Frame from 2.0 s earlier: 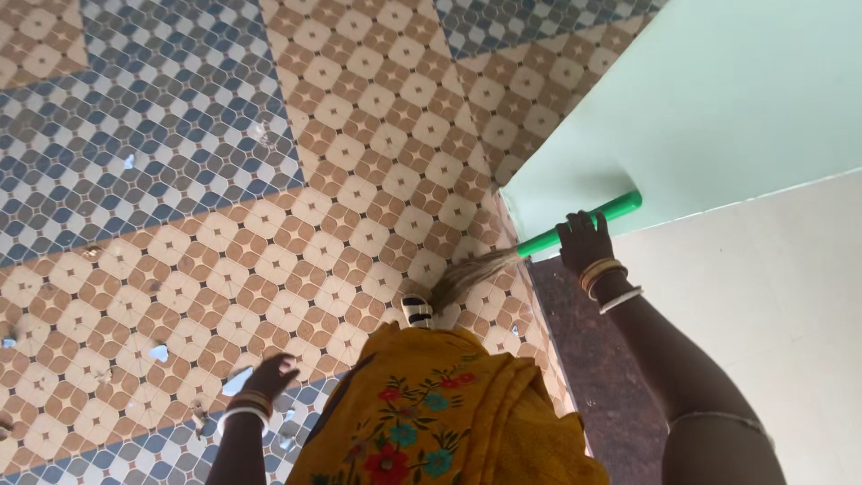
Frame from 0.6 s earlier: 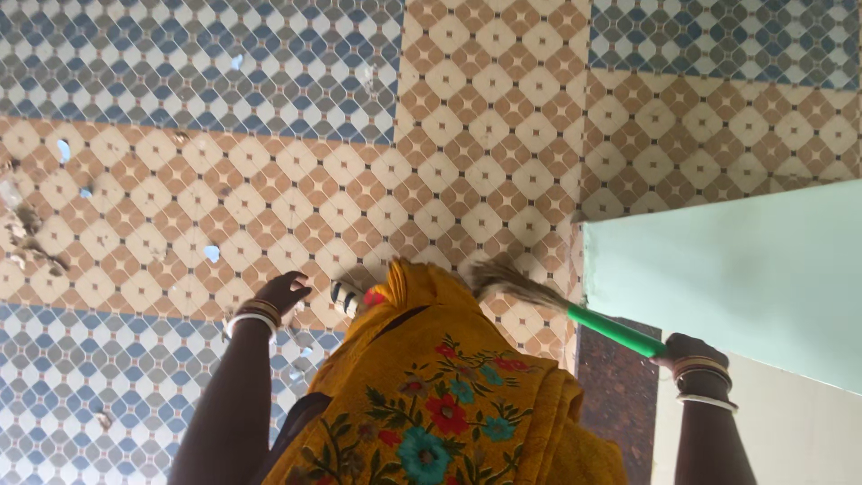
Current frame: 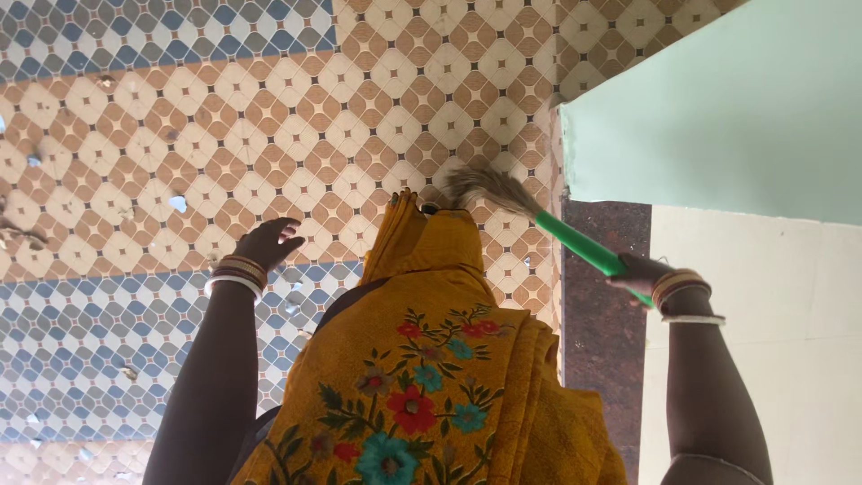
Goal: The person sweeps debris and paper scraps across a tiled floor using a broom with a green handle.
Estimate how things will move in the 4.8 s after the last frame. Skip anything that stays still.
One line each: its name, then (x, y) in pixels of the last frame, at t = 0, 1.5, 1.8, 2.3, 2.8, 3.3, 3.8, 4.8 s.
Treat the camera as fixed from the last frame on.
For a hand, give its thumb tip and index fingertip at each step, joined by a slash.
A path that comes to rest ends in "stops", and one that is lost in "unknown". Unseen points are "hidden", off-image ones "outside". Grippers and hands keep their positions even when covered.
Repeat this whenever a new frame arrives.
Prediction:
grass broom with green handle: (552, 226) (318, 367) (367, 225) (263, 304) (151, 330) (162, 330) (34, 332) outside
left hand: (302, 240)/(295, 227) (403, 341)/(401, 318) (384, 270)/(387, 255) (320, 289)/(328, 278) (252, 298)/(256, 282) (204, 328)/(224, 320) (128, 313)/(147, 292) outside
right hand: (605, 283)/(604, 277) (395, 361)/(389, 358) (416, 265)/(420, 259) (324, 302)/(325, 294) (230, 320)/(234, 315) (206, 328)/(208, 323) (109, 323)/(120, 315) outside

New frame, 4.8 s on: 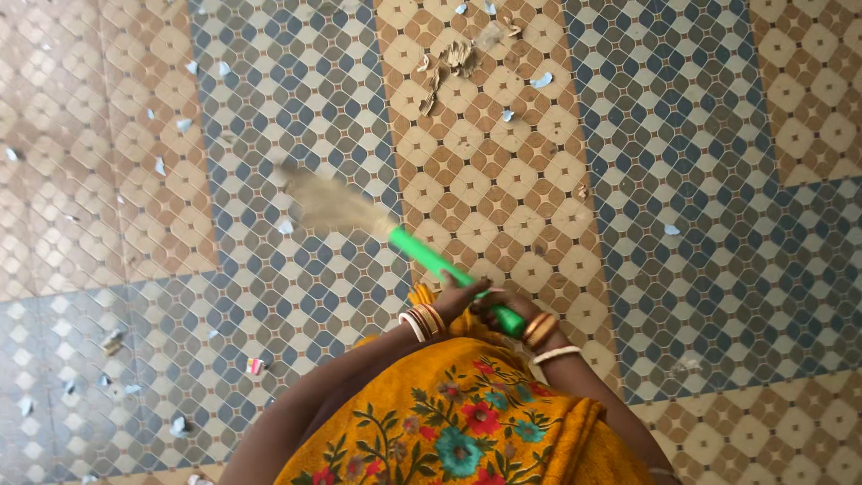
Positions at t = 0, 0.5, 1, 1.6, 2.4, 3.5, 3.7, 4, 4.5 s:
grass broom with green handle: (400, 238) (598, 184) (313, 132) (501, 50) outside outside outside outside outside
left hand: (483, 282)/(469, 277) (454, 215)/(467, 210) (379, 146)/(354, 157) (472, 108)/(463, 105) outside outside outside outside outside
right hand: (483, 304)/(477, 304) (562, 217)/(571, 217) (375, 180)/(379, 163) (474, 97)/(481, 100) outside outside outside outside outside

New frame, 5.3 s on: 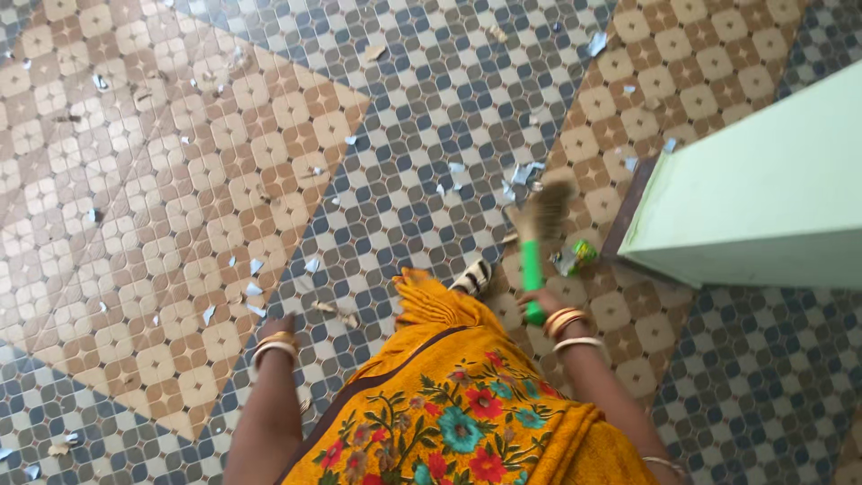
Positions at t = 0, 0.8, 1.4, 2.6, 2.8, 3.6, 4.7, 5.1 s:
grass broom with green handle: (531, 251) (618, 112) (492, 61) outside outside outside outside outside
left hand: (299, 307)/(286, 310) (505, 164)/(496, 165) (405, 94)/(394, 99) outside outside outside outside outside
right hand: (520, 294)/(520, 291) (633, 203)/(621, 195) (548, 112)/(537, 117) outside outside outside outside outside

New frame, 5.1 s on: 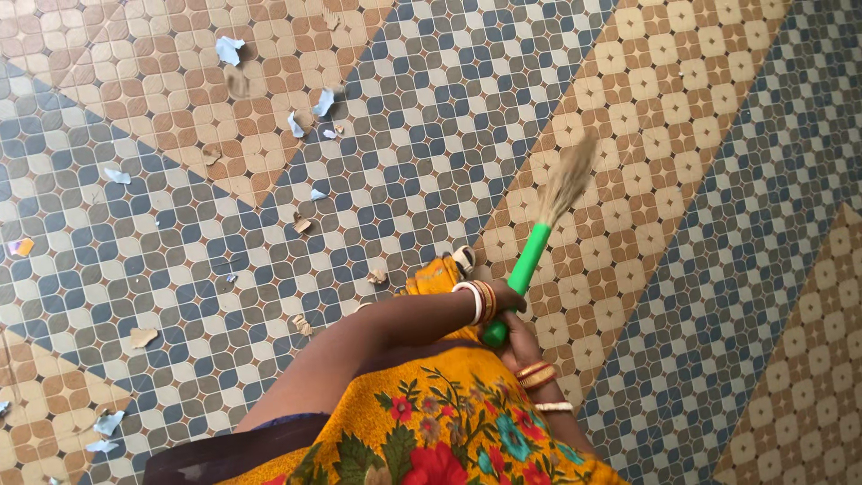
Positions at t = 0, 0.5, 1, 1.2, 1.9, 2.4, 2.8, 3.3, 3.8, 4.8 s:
grass broom with green handle: (539, 236) (454, 150) (589, 116) (530, 116) outside outside outside outside outside outside
left hand: (522, 308)/(512, 302) (537, 225)/(516, 221) (583, 164)/(563, 163) (544, 140)/(539, 149) outside outside outside outside outside outside
right hand: (501, 308)/(490, 307) (538, 223)/(531, 229) (558, 166)/(550, 166) (533, 134)/(525, 141) outside outside outside outside outside outside

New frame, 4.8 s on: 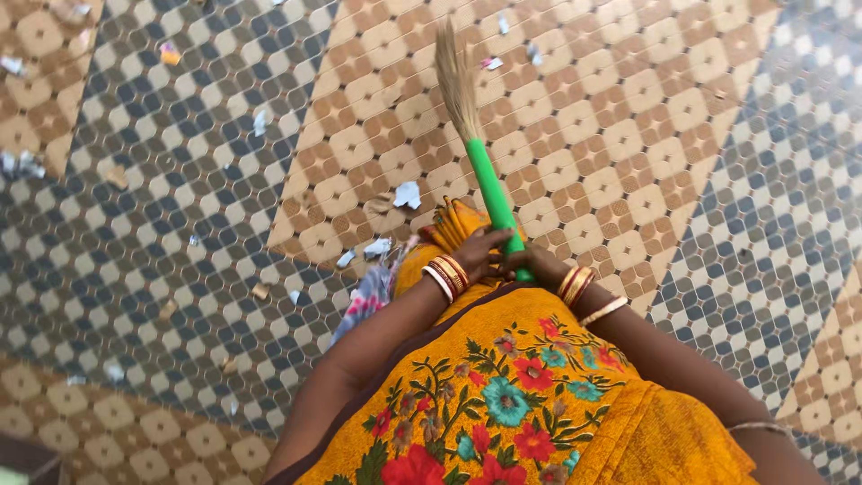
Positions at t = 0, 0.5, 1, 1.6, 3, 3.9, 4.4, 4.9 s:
grass broom with green handle: (477, 151) (409, 226) (608, 80) (482, 73) outside outside outside outside
left hand: (507, 232)/(507, 233) (482, 219)/(487, 227) (594, 134)/(600, 141) (527, 93)/(523, 103) outside outside outside outside
right hand: (504, 262)/(501, 263) (489, 238)/(492, 245) (583, 142)/(576, 152) (526, 107)/(530, 113) outside outside outside outside

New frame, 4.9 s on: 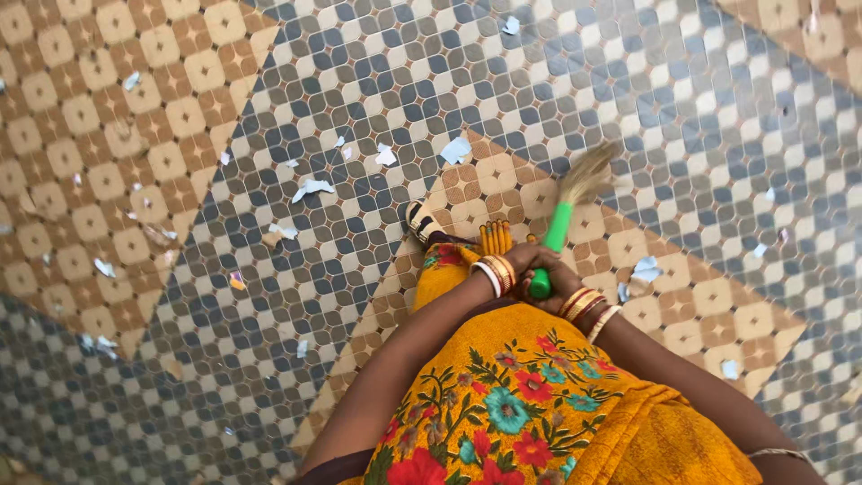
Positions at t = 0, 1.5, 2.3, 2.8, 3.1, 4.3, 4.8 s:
grass broom with green handle: (562, 216) (348, 17) outside outside outside outside outside
left hand: (553, 251)/(551, 252) (435, 90)/(416, 98) (442, 15)/(442, 33) outside outside outside outside
right hand: (529, 258)/(529, 262) (427, 64)/(437, 69) outside outside outside outside outside

